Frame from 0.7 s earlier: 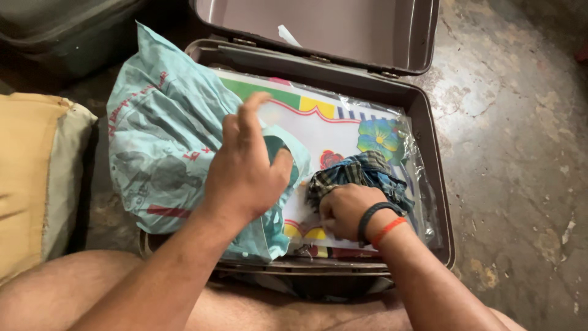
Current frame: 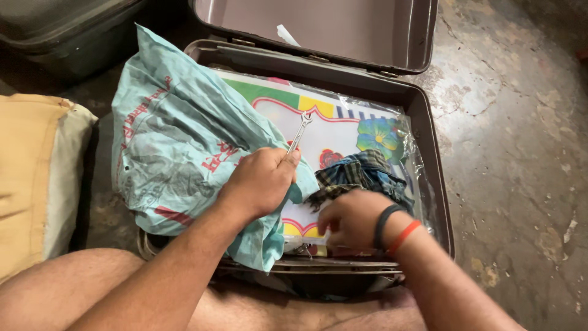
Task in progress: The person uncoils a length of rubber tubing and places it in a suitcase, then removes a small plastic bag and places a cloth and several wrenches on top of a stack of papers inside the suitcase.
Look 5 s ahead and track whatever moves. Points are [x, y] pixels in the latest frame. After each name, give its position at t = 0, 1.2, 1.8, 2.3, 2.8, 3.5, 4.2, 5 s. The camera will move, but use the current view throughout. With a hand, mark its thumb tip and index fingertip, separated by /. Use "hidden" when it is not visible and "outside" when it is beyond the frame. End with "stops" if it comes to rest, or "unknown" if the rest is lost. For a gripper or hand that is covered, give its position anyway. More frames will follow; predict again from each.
dark plaid cloth: [363, 178] [363, 178] [363, 178] [355, 173] [339, 156] [341, 157] [320, 162] [322, 177]
silver open-ended wrench: [296, 142] [306, 155] [310, 159] [308, 157] [333, 177] [328, 182] hidden hidden
left hand: [298, 154]/[289, 178] [304, 165]/[287, 188] [305, 172]/[292, 189] [310, 173]/[309, 192] [332, 193]/[326, 210] [331, 190]/[323, 207] [323, 200]/[319, 203] [313, 166]/[309, 160]
right hand: [328, 237]/[325, 229] [439, 195]/[448, 190] [480, 172]/[491, 166] [372, 180]/[370, 163] [344, 153]/[338, 152] [347, 148]/[341, 149] [335, 155]/[316, 162] [324, 173]/[310, 161]

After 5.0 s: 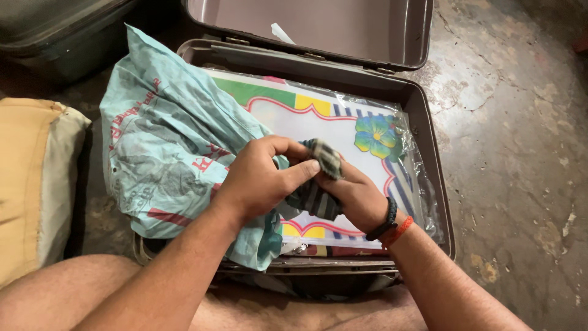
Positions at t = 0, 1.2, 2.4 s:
dark plaid cloth: [318, 177] [343, 164] [401, 129]
silver open-ended wrench: hidden [309, 158] [253, 107]
left hand: [309, 166]/[305, 160] [288, 150]/[291, 151] [265, 127]/[267, 132]
right hand: [321, 172]/[306, 161] [342, 162]/[333, 158] [424, 131]/[405, 114]

